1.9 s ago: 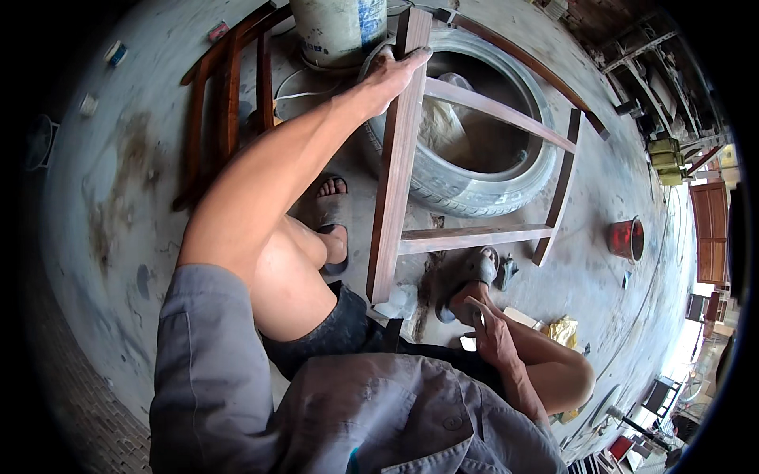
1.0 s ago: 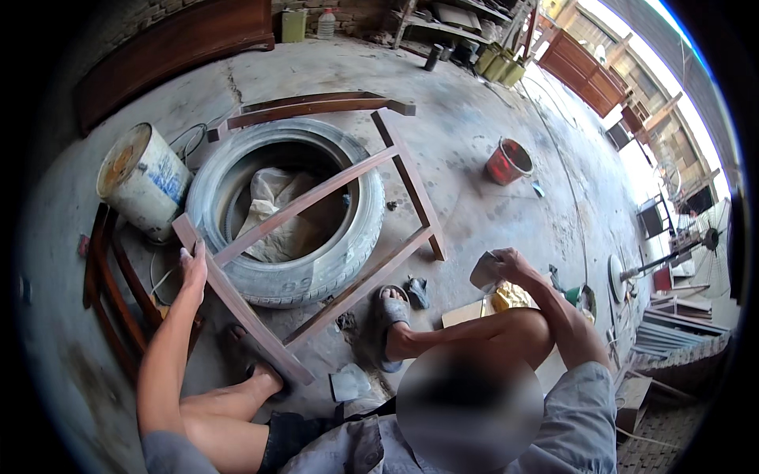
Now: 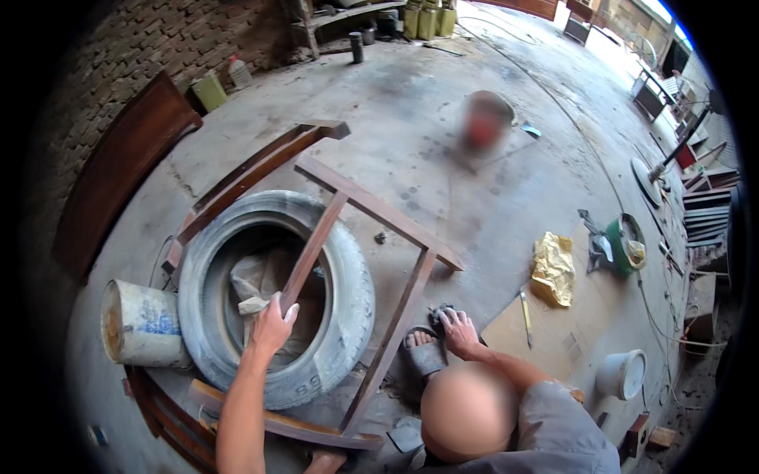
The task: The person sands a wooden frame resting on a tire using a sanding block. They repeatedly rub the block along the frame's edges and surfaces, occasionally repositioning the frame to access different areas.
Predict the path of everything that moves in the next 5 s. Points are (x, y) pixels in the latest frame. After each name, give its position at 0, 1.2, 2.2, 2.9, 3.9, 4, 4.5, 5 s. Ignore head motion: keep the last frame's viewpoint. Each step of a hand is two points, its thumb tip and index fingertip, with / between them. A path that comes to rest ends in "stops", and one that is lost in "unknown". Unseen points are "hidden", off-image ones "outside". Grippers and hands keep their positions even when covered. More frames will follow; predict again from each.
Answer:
wooden frame with two crossbars: (314, 246) (312, 248) (313, 250) (318, 250) (313, 265) (315, 262) (319, 265) (312, 272)
dark gray sanding pad: (442, 315) (454, 256) (405, 232) (383, 214) (334, 189) (338, 190) (306, 159) (314, 178)
left hand: (292, 309)/(274, 292) (291, 312)/(277, 296) (294, 313)/(278, 296) (299, 313)/(283, 295) (304, 312)/(287, 294) (303, 311)/(287, 292) (308, 310)/(292, 290) (302, 313)/(288, 296)
right hand: (448, 333)/(442, 314) (453, 268)/(452, 251) (407, 247)/(405, 227) (387, 230)/(384, 211) (361, 203)/(340, 185) (355, 198)/(334, 183) (321, 168)/(309, 152) (332, 190)/(315, 174)

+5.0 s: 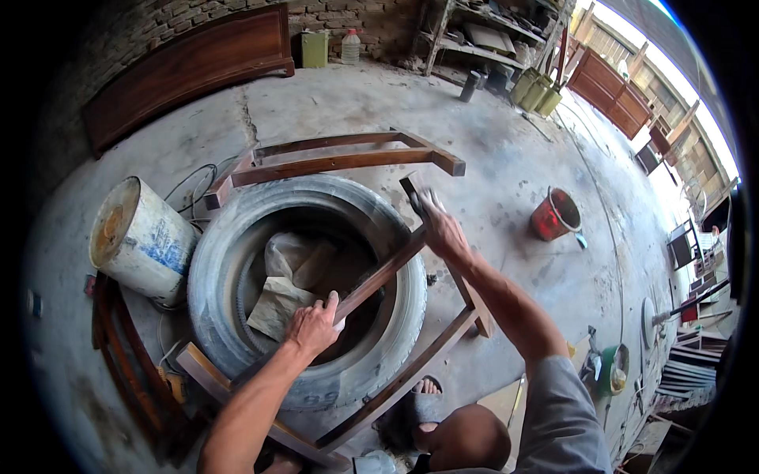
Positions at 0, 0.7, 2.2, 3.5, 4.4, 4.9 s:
dark gray sanding pad: (423, 201) (422, 194) (417, 240) (442, 333) (442, 355) (416, 379)
right hand: (427, 218)/(418, 195) (423, 211)/(416, 192) (413, 259)/(417, 232) (443, 348)/(450, 327) (451, 372)/(432, 363) (432, 391)/(411, 387)

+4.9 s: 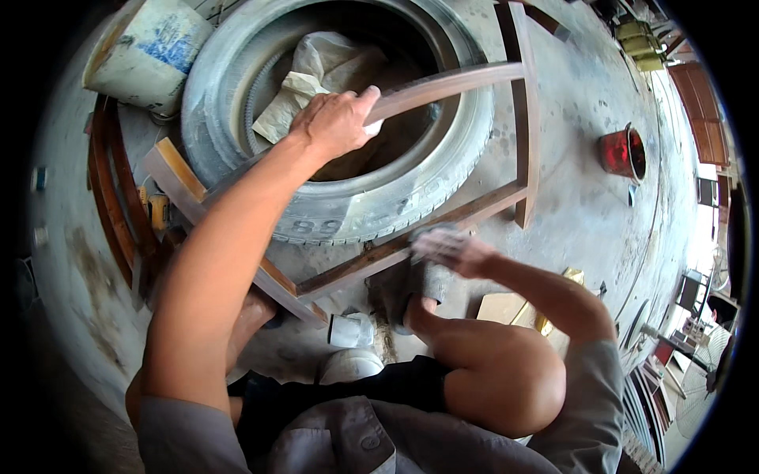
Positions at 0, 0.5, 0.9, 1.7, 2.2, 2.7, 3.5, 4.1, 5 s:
wooden frame with two crossbars: (409, 95) (351, 115) (354, 114) (356, 114) (359, 113) (363, 111) (366, 113) (358, 120) (365, 105)
dark gray sanding pad: (429, 241) (384, 257) (388, 259) (396, 258) (300, 298) (230, 216) (179, 153) (293, 295) (312, 277)
left hand: (375, 122)/(371, 92) (203, 176)/(191, 124) (216, 193)/(205, 149) (215, 194)/(204, 154) (222, 193)/(210, 155) (189, 119)/(192, 109) (141, 102)/(188, 101) (201, 136)/(192, 111) (205, 121)/(201, 99)
right hand: (441, 262)/(421, 248) (401, 276)/(374, 265) (394, 281)/(368, 267) (403, 283)/(378, 264) (327, 303)/(293, 292) (262, 227)/(230, 207) (207, 173)/(175, 154) (317, 295)/(289, 279) (341, 298)/(313, 290)

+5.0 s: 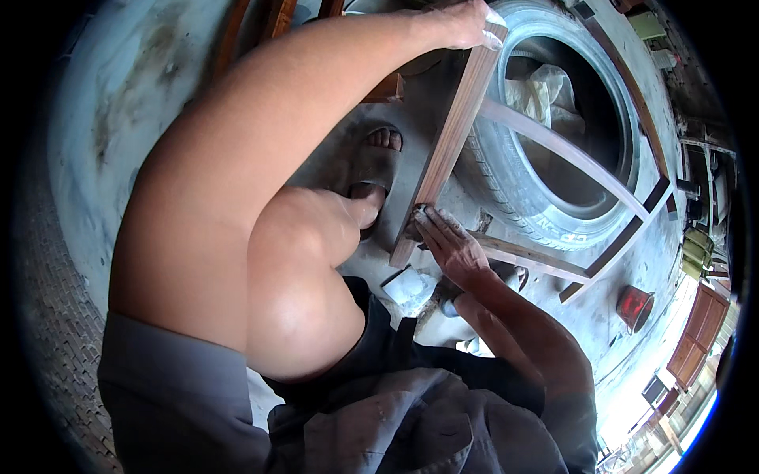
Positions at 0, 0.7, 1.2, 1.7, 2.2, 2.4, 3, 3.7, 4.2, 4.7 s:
dark gray sanding pad: (419, 223) (417, 225) (431, 131) (430, 143) (403, 238) (448, 217) (435, 45) (424, 151) (449, 115) (458, 93)
left hand: (495, 49)/(496, 29) (489, 44)/(486, 21) (494, 48)/(497, 25) (491, 47)/(494, 24) (469, 70)/(477, 31) (431, 158)/(416, 139) (422, 67)/(440, 34) (412, 145)/(446, 124) (424, 126)/(460, 114) (438, 103)/(472, 88)
right hand: (429, 257)/(413, 234) (423, 243)/(415, 214) (435, 174)/(439, 139) (432, 181)/(438, 142) (421, 241)/(419, 220) (459, 223)/(442, 202) (545, 179)/(569, 154) (556, 179)/(584, 157) stops

